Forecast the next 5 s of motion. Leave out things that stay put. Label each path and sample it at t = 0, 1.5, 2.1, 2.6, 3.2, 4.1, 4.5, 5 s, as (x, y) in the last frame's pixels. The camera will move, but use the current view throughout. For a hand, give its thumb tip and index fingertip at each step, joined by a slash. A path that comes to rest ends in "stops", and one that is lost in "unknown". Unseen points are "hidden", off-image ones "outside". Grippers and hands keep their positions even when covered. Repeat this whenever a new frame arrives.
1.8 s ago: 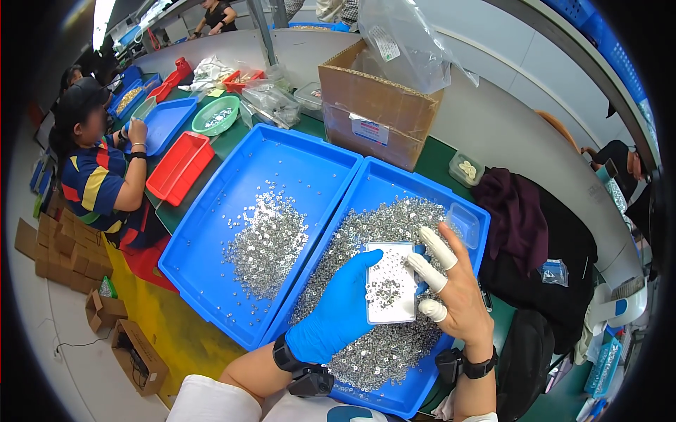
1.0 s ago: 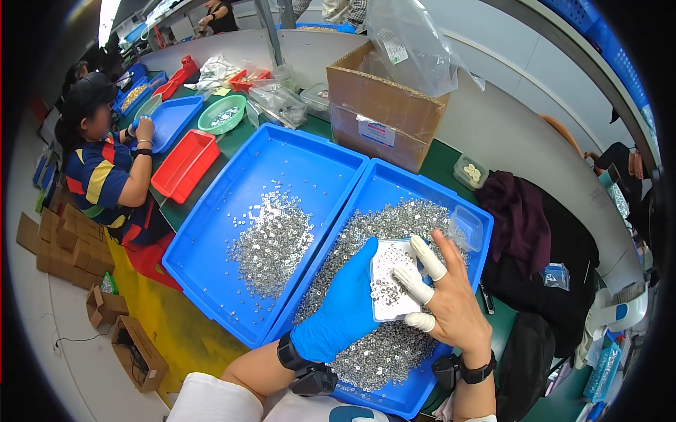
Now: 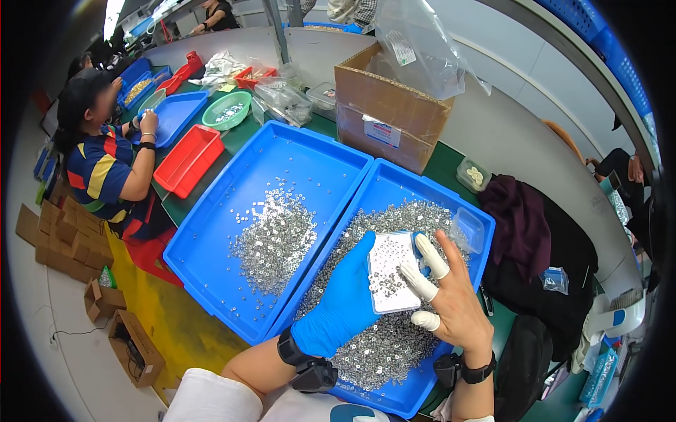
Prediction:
right hand: (401, 323)/(397, 271) (395, 326)/(395, 271) (395, 326)/(396, 270) (382, 336)/(378, 287) (386, 331)/(390, 271) (376, 340)/(374, 286) (375, 342)/(373, 288) (404, 320)/(414, 254)

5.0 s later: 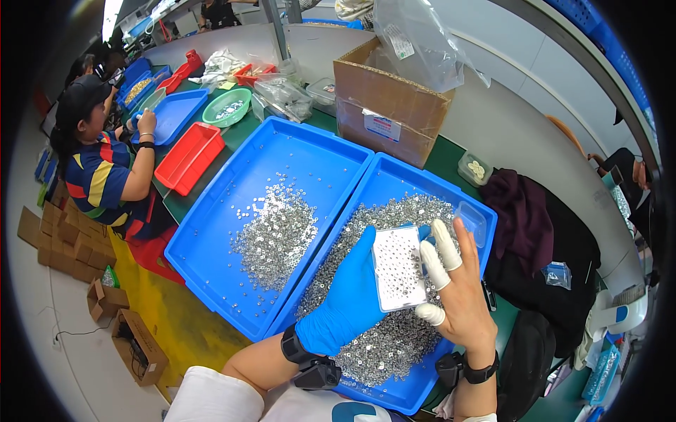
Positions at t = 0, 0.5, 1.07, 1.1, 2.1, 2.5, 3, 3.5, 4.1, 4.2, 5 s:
small white rectangular plastic tray: (399, 269) (399, 268) (408, 292) (408, 294) (399, 298) (395, 299) stops
batch of small silver washers: (400, 272) (401, 273) (406, 299) (406, 301) (397, 303) (394, 303) stops
left hand: (365, 228)/(413, 226) (372, 231)/(410, 229) (389, 251)/(424, 255) (390, 251)/(425, 256) (385, 252)/(425, 260) (384, 252)/(421, 260) stops
right hand: (405, 315)/(415, 248) (392, 320)/(417, 248) (420, 307)/(420, 246) (420, 307)/(420, 246) (432, 271)/(422, 255) unknown

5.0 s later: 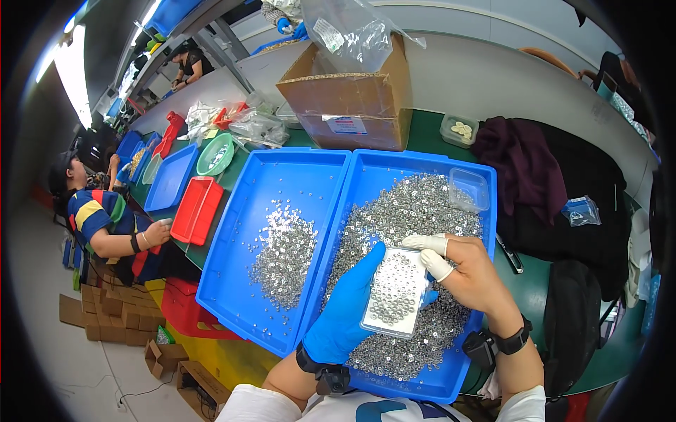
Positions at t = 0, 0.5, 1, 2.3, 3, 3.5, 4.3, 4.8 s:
small white rectangular plastic tray: (395, 292) (394, 291) (395, 292) (394, 291) (395, 292) (395, 292) (388, 280) (390, 284)
left hand: (374, 246)/(411, 245) (373, 247)/(410, 243) (372, 246)/(411, 245) (370, 247)/(412, 247) (369, 247)/(411, 246) (370, 246)/(412, 246) (355, 241)/(397, 234) (360, 242)/(403, 237)

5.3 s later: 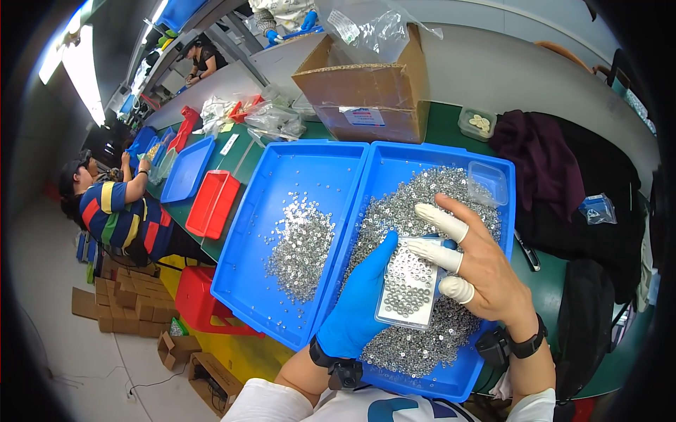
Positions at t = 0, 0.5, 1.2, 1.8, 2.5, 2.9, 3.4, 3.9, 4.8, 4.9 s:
batch of small silver washers: (407, 288) (406, 287) (407, 283) (407, 284) (406, 284) (404, 281) (403, 279) (401, 277) (401, 271) (401, 270)
left hand: (388, 237)/(428, 233) (382, 235)/(424, 227) (384, 235)/(418, 225) (376, 234)/(417, 223) (382, 235)/(423, 228) (374, 231)/(418, 227) unknown
right hand: (431, 293)/(416, 247) (426, 300)/(410, 255) (404, 326)/(395, 281) (412, 322)/(403, 275) (438, 295)/(430, 240) (437, 285)/(432, 236) unknown

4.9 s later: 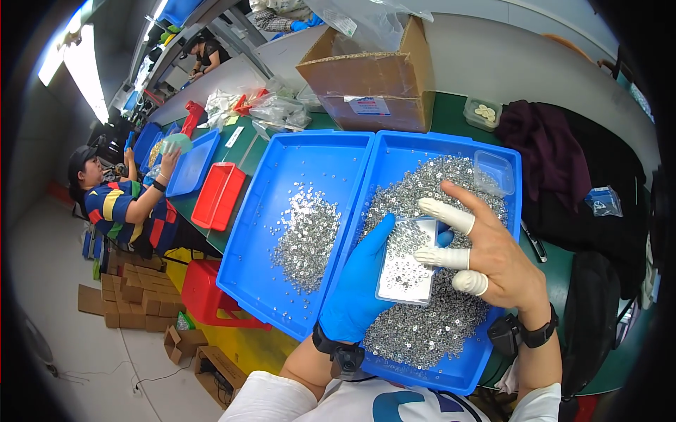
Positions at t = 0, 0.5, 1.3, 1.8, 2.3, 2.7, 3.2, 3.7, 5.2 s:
small white rectangular plastic tray: (408, 261) (407, 259) (405, 258) (406, 259) (405, 259) (397, 249) (305, 216) (308, 214) (398, 223)
batch of small silver washers: (407, 258) (406, 257) (406, 256) (406, 257) (406, 255) (397, 242) (302, 212) hidden hidden

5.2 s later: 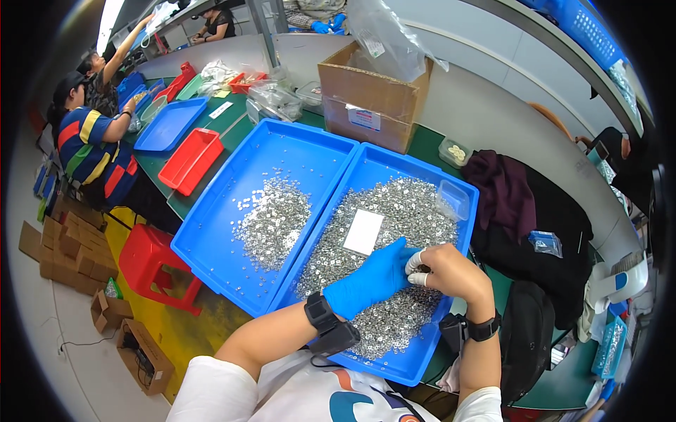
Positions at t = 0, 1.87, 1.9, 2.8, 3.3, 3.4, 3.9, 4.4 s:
handful of silver washers: hidden (376, 243) (376, 243) (373, 244) (373, 241) (374, 244) (376, 247) (383, 256)
left hand: (405, 240)/(423, 245) (363, 211)/(403, 197) (363, 210)/(403, 197) (358, 209)/(398, 195) (359, 204)/(397, 191) (358, 205)/(397, 192) (365, 209)/(403, 196) (377, 225)/(409, 214)
right hand: (413, 281)/(411, 273) (384, 302)/(379, 255) (386, 300)/(381, 255) (378, 303)/(372, 259) (391, 298)/(389, 254) (393, 296)/(392, 252) (391, 300)/(388, 248) unknown

